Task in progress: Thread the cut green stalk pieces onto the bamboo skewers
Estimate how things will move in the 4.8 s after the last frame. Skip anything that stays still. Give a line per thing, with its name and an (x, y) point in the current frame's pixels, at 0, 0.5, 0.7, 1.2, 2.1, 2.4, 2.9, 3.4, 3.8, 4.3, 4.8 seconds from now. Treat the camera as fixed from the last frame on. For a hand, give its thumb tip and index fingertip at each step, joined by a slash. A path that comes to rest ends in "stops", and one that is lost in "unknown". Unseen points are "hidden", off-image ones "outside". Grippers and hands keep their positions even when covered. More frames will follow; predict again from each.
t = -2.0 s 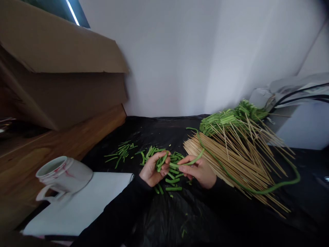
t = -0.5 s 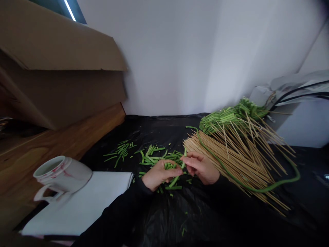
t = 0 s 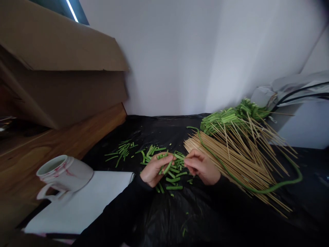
short green bean stalk: (178, 157) (178, 159) (179, 159) (178, 166) (177, 163) (179, 162) hidden hidden hidden hidden hidden
long green bean stalk: (259, 192) (259, 192) (259, 192) (259, 192) (259, 192) (259, 192) (259, 192) (259, 192) (263, 193) (267, 193) (261, 184)
handful of green bean pieces: (165, 165) (157, 158) (156, 159) (166, 167) (168, 163) (169, 161) (155, 155) (155, 148) (161, 153) hidden hidden
left hand: (174, 156)/(175, 161) (163, 146)/(162, 151) (163, 147)/(163, 149) (178, 163)/(176, 167) (181, 166)/(177, 167) (182, 164)/(179, 165) (156, 143)/(156, 145) (162, 148)/(160, 142) (169, 155)/(167, 143) (171, 156)/(169, 145) (166, 151)/(159, 135)
right hand: (184, 160)/(187, 162) (182, 162)/(182, 163) (183, 161)/(182, 160) (180, 165)/(178, 162) (182, 168)/(180, 165) (182, 165)/(181, 169) (183, 164)/(179, 165) (202, 151)/(203, 151) (213, 152)/(211, 152) (213, 152)/(214, 152) (202, 147)/(199, 146)

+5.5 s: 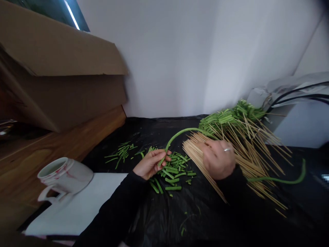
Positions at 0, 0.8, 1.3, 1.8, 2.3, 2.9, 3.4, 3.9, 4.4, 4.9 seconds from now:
long green bean stalk: (248, 179) (261, 180) (263, 178) (263, 165) (261, 168) (263, 181) (261, 161) (258, 158) (262, 177) (255, 198)
left hand: (168, 154)/(171, 153) (176, 160)/(180, 175) (177, 161)/(175, 171) (176, 161)/(176, 172) (176, 164)/(180, 167) (169, 160)/(172, 165) (177, 165)/(181, 173) (183, 173)/(184, 180) (180, 166)/(181, 172) (175, 158)/(177, 162)
right hand: (203, 149)/(197, 144) (192, 153)/(189, 156) (193, 150)/(191, 154) (191, 149)/(190, 156) (190, 152)/(191, 158) (188, 156)/(186, 160) (194, 148)/(192, 155) (180, 164)/(185, 172) (190, 151)/(192, 155) (187, 156)/(189, 158)

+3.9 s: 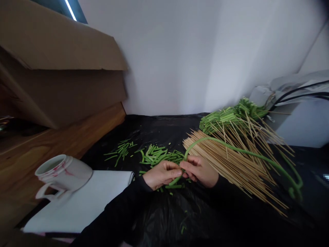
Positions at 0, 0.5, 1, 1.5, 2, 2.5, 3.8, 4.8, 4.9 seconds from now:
long green bean stalk: (262, 158) (268, 178) (263, 201) (261, 222) (263, 191) (265, 180) (255, 170) (242, 134) (245, 137)
handful of green bean pieces: hidden hidden hidden hidden (162, 155) (160, 157) (169, 167) stops
left hand: (183, 172)/(184, 178) (180, 165)/(181, 171) (175, 157)/(177, 161) (171, 153)/(167, 160) (162, 146)/(164, 147) (172, 156)/(171, 160) (181, 173)/(179, 175) (184, 177)/(184, 181) (184, 178)/(184, 182)
right hand: (180, 163)/(185, 171) (190, 149)/(192, 153) (187, 155)/(189, 157) (180, 170)/(177, 169) (185, 155)/(187, 159) (189, 151)/(191, 156) (185, 163)/(189, 170) (177, 167)/(186, 179) (177, 168)/(186, 180)

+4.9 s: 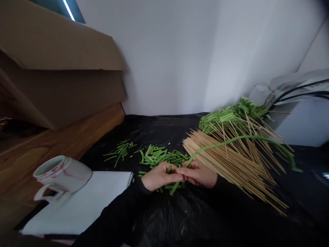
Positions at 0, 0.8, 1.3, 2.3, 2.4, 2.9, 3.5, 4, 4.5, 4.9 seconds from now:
long green bean stalk: (244, 137) (244, 130) (247, 156) (234, 133) (233, 133) (233, 134) (230, 133) (235, 149) (243, 171) (245, 165)
handful of green bean pieces: (169, 169) (163, 161) (157, 156) (167, 167) (167, 166) (164, 164) (160, 160) (159, 160) (162, 160) (159, 160)
left hand: (184, 178)/(183, 182) (177, 160)/(178, 165) (160, 146)/(162, 149) (181, 172)/(178, 177) (181, 171)/(179, 176) (179, 166)/(181, 172) (175, 157)/(177, 162) (174, 156)/(175, 159) (172, 154)/(175, 155) (172, 154)/(176, 153)
right hand: (177, 168)/(186, 180) (187, 153)/(190, 157) (181, 161)/(183, 163) (186, 155)/(187, 157) (185, 156)/(186, 159) (186, 155)/(188, 159) (184, 157)/(185, 156) (178, 161)/(181, 160) stops

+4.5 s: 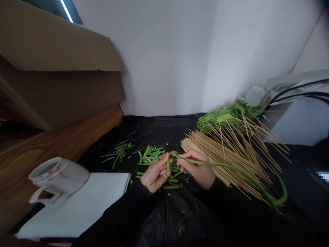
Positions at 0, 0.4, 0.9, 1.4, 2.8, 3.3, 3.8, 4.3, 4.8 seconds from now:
long green bean stalk: (239, 171) (240, 165) (242, 164) (240, 160) (241, 166) (242, 157) (240, 150) (236, 153) (212, 152)
left hand: (170, 155)/(173, 156) (170, 155)/(174, 153) (171, 156)/(173, 155) (171, 156)/(172, 158) (177, 162)/(174, 158) (160, 150)/(162, 149) (167, 158)/(170, 151) (180, 171)/(178, 174) (177, 167)/(180, 178)
right hand: (178, 162)/(180, 161) (178, 160)/(181, 162) (178, 160)/(179, 162) (177, 161)/(179, 164) (179, 158)/(182, 159) (184, 154)/(185, 156) (184, 152)/(186, 170) (182, 154)/(184, 163) (183, 155)/(185, 162)

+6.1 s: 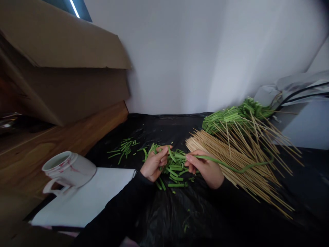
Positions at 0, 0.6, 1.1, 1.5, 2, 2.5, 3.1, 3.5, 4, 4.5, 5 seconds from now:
long green bean stalk: (222, 163) (226, 164) (223, 166) (224, 163) (226, 154) (223, 155) (224, 156) (227, 162) (229, 158) (230, 158) (233, 162)
handful of green bean pieces: (156, 152) (162, 156) (162, 155) (165, 157) (170, 164) (173, 167) (166, 160) (163, 155) (167, 162) (171, 165) (169, 161)
left hand: (169, 148)/(170, 148) (176, 153)/(172, 161) (177, 155)/(175, 154) (179, 156)/(176, 160) (185, 173)/(184, 171) (188, 174)/(185, 174) (180, 159)/(178, 161) (168, 147)/(169, 148) (182, 161)/(179, 166) (186, 169)/(184, 173) (184, 164)/(182, 168)
right hand: (187, 155)/(187, 160) (189, 153)/(189, 158) (186, 155)/(186, 157) (183, 166)/(185, 171) (191, 154)/(193, 157) (187, 159)/(190, 161) (192, 153)/(193, 155) (186, 158)/(190, 160) (184, 162)/(188, 168) (192, 151)/(192, 154) (191, 151)/(193, 156)

